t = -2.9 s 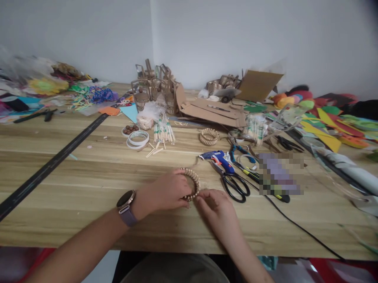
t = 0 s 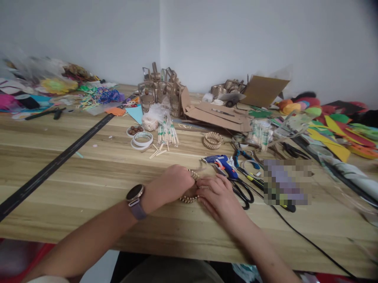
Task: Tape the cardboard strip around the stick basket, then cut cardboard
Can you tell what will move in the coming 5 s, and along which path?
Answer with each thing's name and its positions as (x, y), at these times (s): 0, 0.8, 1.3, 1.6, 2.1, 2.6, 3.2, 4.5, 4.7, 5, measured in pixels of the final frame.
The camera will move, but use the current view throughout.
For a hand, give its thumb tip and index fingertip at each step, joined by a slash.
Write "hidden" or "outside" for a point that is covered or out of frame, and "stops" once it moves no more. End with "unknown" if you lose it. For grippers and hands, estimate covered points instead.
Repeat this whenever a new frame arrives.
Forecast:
round stick basket: (188, 187) (189, 188) (189, 186) (189, 185) (190, 185) (190, 185) (188, 182) (187, 176) stops
left hand: (191, 183)/(185, 189) (185, 179)/(182, 184) (190, 199)/(188, 169) (201, 202)/(195, 168) (194, 195)/(193, 169) (194, 195)/(193, 169) (192, 190)/(190, 174) (189, 187)/(188, 189) stops
right hand: (200, 195)/(194, 195) (215, 185)/(211, 186) (207, 169)/(200, 167) (207, 169)/(203, 171) (208, 177)/(205, 181) (205, 181)/(204, 186) (205, 186)/(201, 188) (199, 190)/(195, 192) stops

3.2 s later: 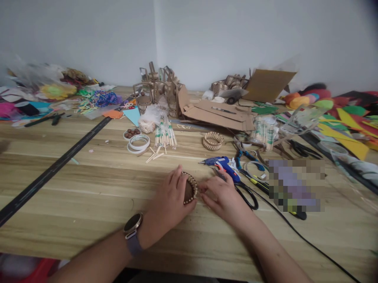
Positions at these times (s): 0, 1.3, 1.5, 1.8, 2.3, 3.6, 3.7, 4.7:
round stick basket: (185, 188) (184, 181) stops
left hand: (191, 196)/(188, 179) (187, 193)/(186, 196) (187, 192)/(187, 196) (187, 192)/(187, 196) (187, 192)/(187, 195) (182, 190)/(190, 195) (182, 190)/(190, 196) (187, 191)/(189, 197)
right hand: (204, 192)/(200, 194) (197, 197)/(193, 199) (197, 197)/(194, 200) (196, 200)/(193, 200) (194, 223)/(188, 206) (188, 195)/(187, 198) (188, 194)/(186, 197) (191, 192)/(189, 194)

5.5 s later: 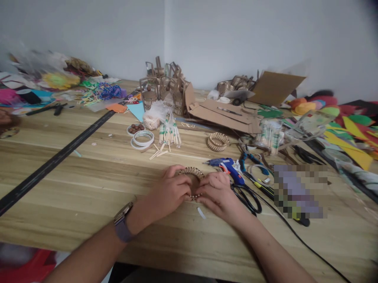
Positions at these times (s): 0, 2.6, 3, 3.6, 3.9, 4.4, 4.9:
round stick basket: (191, 182) (191, 176) (193, 166) (196, 141) (196, 140) (196, 140) hidden
large cardboard sheet: (226, 116) (226, 116) (226, 116) (226, 116) (225, 112) (234, 113) (239, 132)
pen: (230, 112) (230, 112) (230, 112) (230, 112) (230, 112) (240, 108) (248, 113)
left hand: (190, 194)/(189, 196) (204, 208)/(199, 202) (188, 177)/(187, 180) (195, 151)/(197, 147) (185, 173)/(188, 167) (173, 179)/(176, 176) (164, 157)/(183, 162)

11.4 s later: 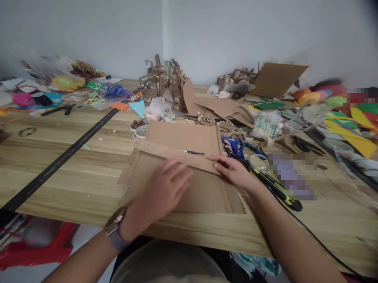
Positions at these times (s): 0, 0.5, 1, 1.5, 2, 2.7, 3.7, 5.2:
cardboard strip: (178, 157) (181, 199) (183, 190) (196, 190) (203, 192) (209, 193) (209, 193) (215, 190)
black scissors: (237, 161) (237, 161) (237, 161) (237, 161) (237, 161) (237, 161) (271, 165) (340, 206)
left hand: (186, 184)/(191, 176) (158, 208)/(162, 185) (158, 197)/(163, 176) (184, 198)/(189, 188) (186, 198)/(191, 190) (192, 201)/(197, 192) (191, 200)/(197, 192) (205, 194)/(213, 190)
right hand: (214, 165)/(207, 161) (220, 206)/(213, 196) (215, 202)/(209, 188) (216, 200)/(210, 188) (226, 193)/(226, 189) (228, 179)/(225, 177) (275, 175)/(272, 173) (232, 190)/(226, 183)

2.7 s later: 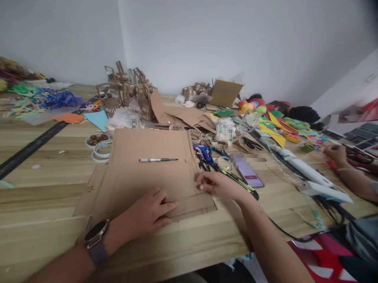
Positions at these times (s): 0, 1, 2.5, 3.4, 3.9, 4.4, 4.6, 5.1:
cardboard strip: (188, 204) (187, 204) (193, 199) (205, 198) (206, 199) (180, 202) (173, 203) (175, 203)
black scissors: (206, 165) (233, 165) (277, 187) stops
left hand: (171, 219)/(176, 206) (171, 218)/(176, 206) (184, 207)/(191, 200) (202, 205)/(207, 198) (200, 203)/(206, 200) (159, 212)/(175, 203) (154, 213)/(173, 197) (153, 217)/(174, 194)
right hand: (203, 185)/(200, 183) (237, 173)/(235, 171) (208, 195)/(201, 189) (209, 194)/(204, 191) (209, 194)/(205, 191) (210, 194)/(205, 190) (210, 195)/(205, 190) (210, 200)/(205, 190)

